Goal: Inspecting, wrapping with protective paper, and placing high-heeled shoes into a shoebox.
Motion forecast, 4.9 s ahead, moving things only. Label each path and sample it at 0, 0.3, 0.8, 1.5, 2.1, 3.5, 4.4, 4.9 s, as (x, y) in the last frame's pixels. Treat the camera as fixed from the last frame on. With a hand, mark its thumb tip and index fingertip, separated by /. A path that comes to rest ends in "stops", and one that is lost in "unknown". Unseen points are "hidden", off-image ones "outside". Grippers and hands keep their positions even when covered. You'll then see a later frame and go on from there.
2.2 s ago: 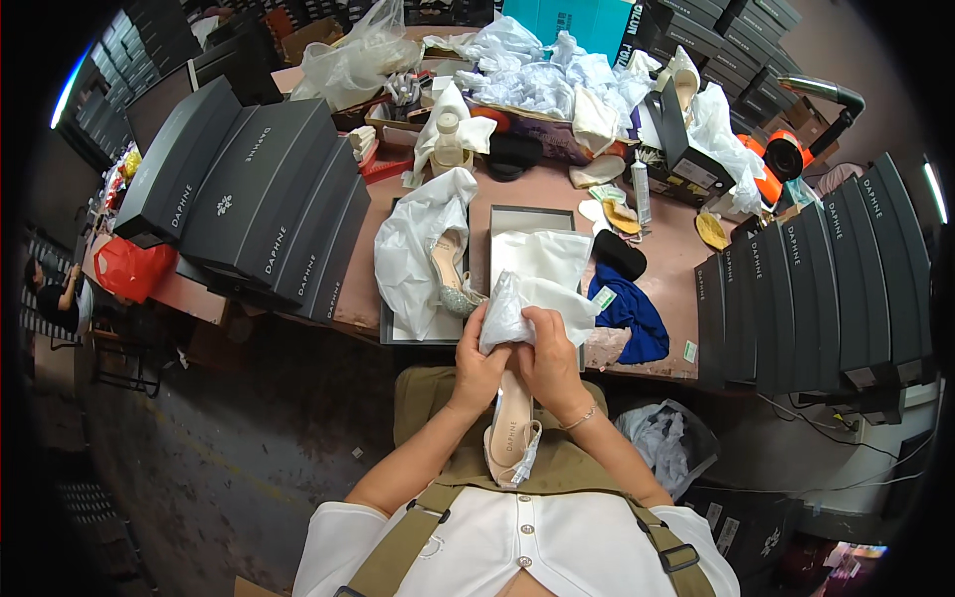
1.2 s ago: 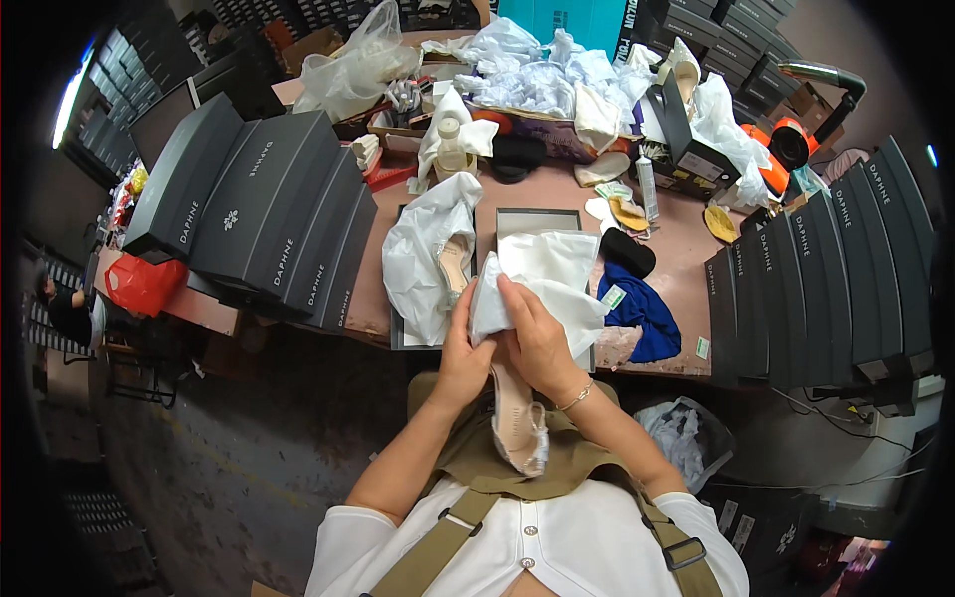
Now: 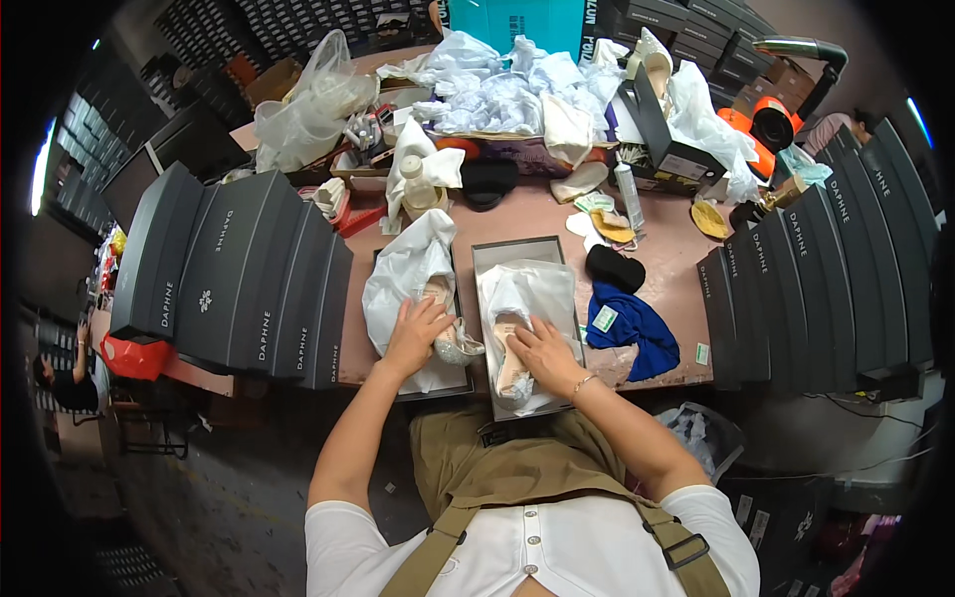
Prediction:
silver glitter high-heeled shoe: (512, 355) (542, 245) (522, 370) (525, 384) hidden hidden (672, 336) (672, 336)
silver glitter high-heeled shoe: (445, 321) (384, 257) (464, 400) (475, 402) (509, 370) (478, 377) (596, 327) (555, 391)
white fabric shoe bag: (403, 281) (403, 281) (403, 281) (403, 281) (403, 281) (403, 281) (423, 291) (504, 304)
black oval sponge pad: (615, 269) (615, 269) (615, 269) (615, 269) (610, 267) (647, 250) stops
left hand: (429, 339)/(452, 319) (409, 298)/(409, 272) (450, 386)/(479, 369) (447, 362)/(483, 361) (513, 383)/(524, 367) (489, 385)/(501, 377) (431, 218)/(426, 221) (451, 368)/(458, 351)
right hand: (524, 352)/(514, 340) (544, 301)/(549, 299) (542, 388)/(518, 385) (545, 377)/(524, 378) (621, 282)/(626, 261) (524, 303)/(514, 289) (620, 420)/(583, 363) (574, 405)/(547, 349)

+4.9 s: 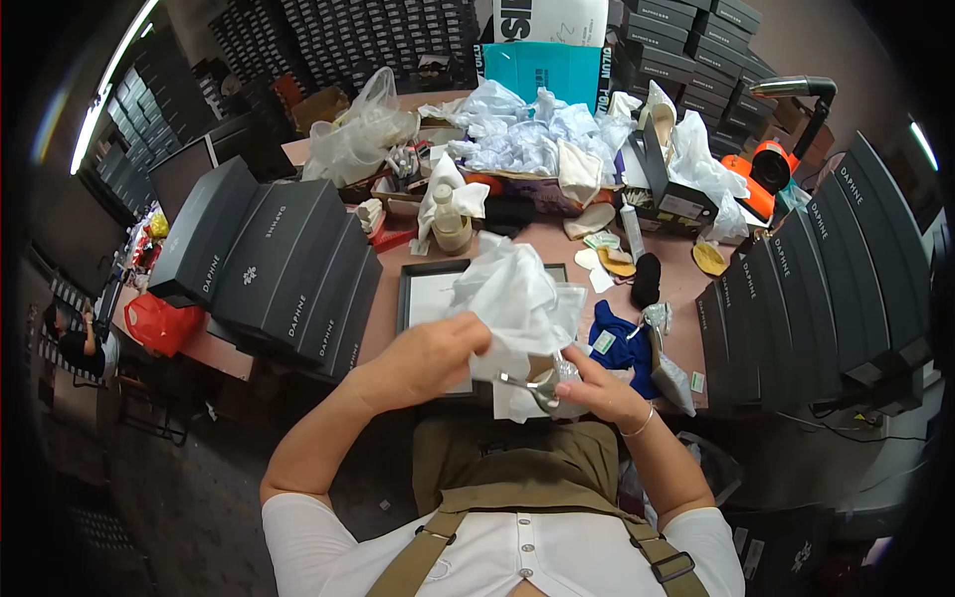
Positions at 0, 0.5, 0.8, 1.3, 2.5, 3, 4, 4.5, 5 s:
silver glitter high-heeled shoe: (666, 358) (666, 358) (666, 358) (666, 358) (666, 358) (666, 358) (655, 318) (519, 385) (652, 391)
silver glitter high-heeled shoe: (543, 373) (561, 390) (575, 410) hidden hidden hidden hidden hidden hidden
white fabric shoe bag: (507, 306) (533, 316) (538, 328) (541, 335) (462, 322) (654, 367) hidden hidden hidden
white fabric shoe bag: (564, 316) (564, 316) (564, 316) (564, 316) (564, 316) (527, 358) (537, 345) (492, 296) (542, 310)
left hand: (457, 353)/(465, 335) (517, 324)/(521, 304) (549, 389)/(567, 364) (554, 409)/(567, 391) (474, 378)/(432, 346) (530, 305)/(533, 289) (468, 331)/(482, 330) (499, 333)/(515, 335) (525, 321)/(514, 279)
right hand: (561, 394)/(543, 350) (608, 424)/(559, 409) (591, 410)/(560, 385) (558, 376)/(549, 345) (575, 396)/(526, 388) (656, 389)/(649, 368) (646, 365)/(650, 351) (547, 458)/(549, 382) (738, 449)/(682, 417)

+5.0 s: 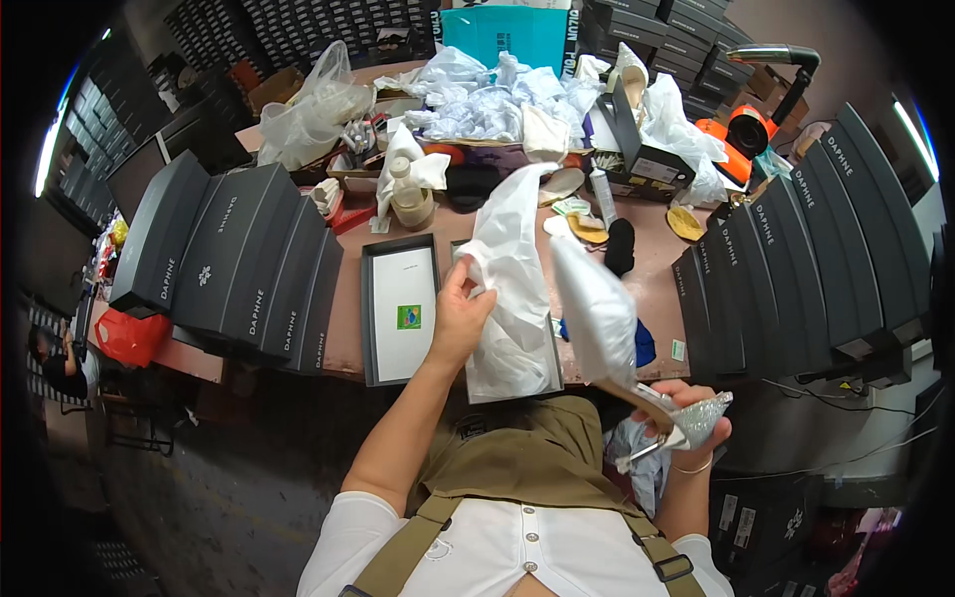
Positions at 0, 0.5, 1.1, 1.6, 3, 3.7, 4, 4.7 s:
white fabric shoe bag: (510, 284) (562, 276) (620, 294) (595, 317) (626, 367) (501, 310) (496, 319) (493, 327)
left hand: (493, 296)/(479, 251) (507, 309)/(514, 289) (628, 425)/(660, 397) (633, 485)/(669, 464) (509, 332)/(517, 328) (497, 338)/(499, 333) (457, 324)/(455, 311) (427, 348)/(418, 329)
right hand: (729, 425)/(668, 392) (685, 358)/(641, 343) (647, 369)/(631, 329) (619, 331)/(606, 297) (640, 367)/(637, 342) (495, 282)/(524, 243) (507, 300)/(500, 285) (498, 293)/(499, 265)

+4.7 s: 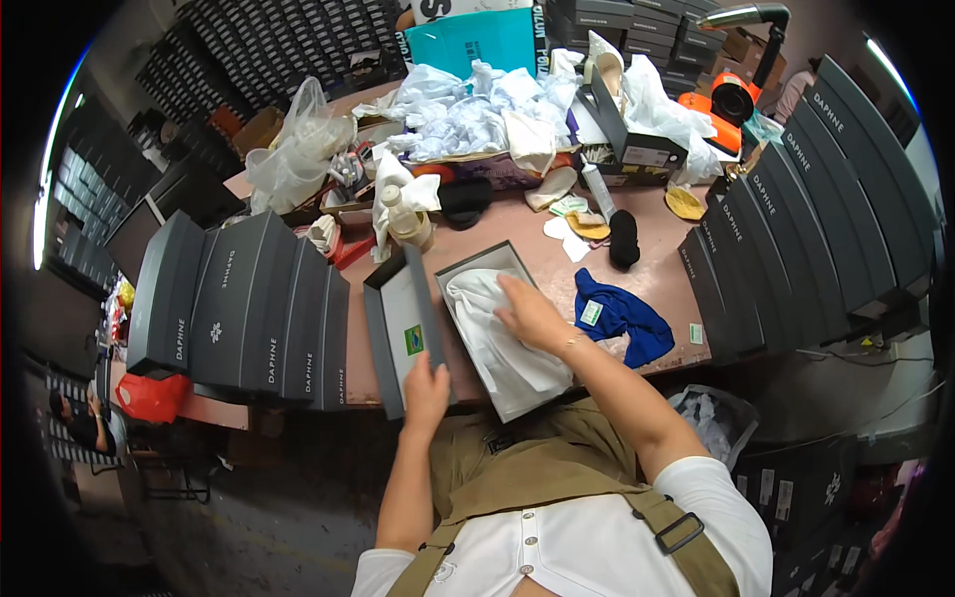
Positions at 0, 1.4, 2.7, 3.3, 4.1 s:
dark gray shoebox base: (504, 330) (504, 330) (499, 330) (504, 328) (495, 362)
dark gray DAPHNE shoebox lid: (404, 328) (646, 302) (646, 302) (636, 297) (496, 342)
left hand: (443, 371)/(431, 354) (489, 345)/(503, 335) (487, 358)/(482, 328) (485, 364)/(451, 338) (471, 374)/(471, 362)
right hand: (505, 305)/(501, 277) (496, 302)/(498, 266) (582, 278)/(594, 256) (677, 293)/(664, 291) (535, 341)/(536, 329)

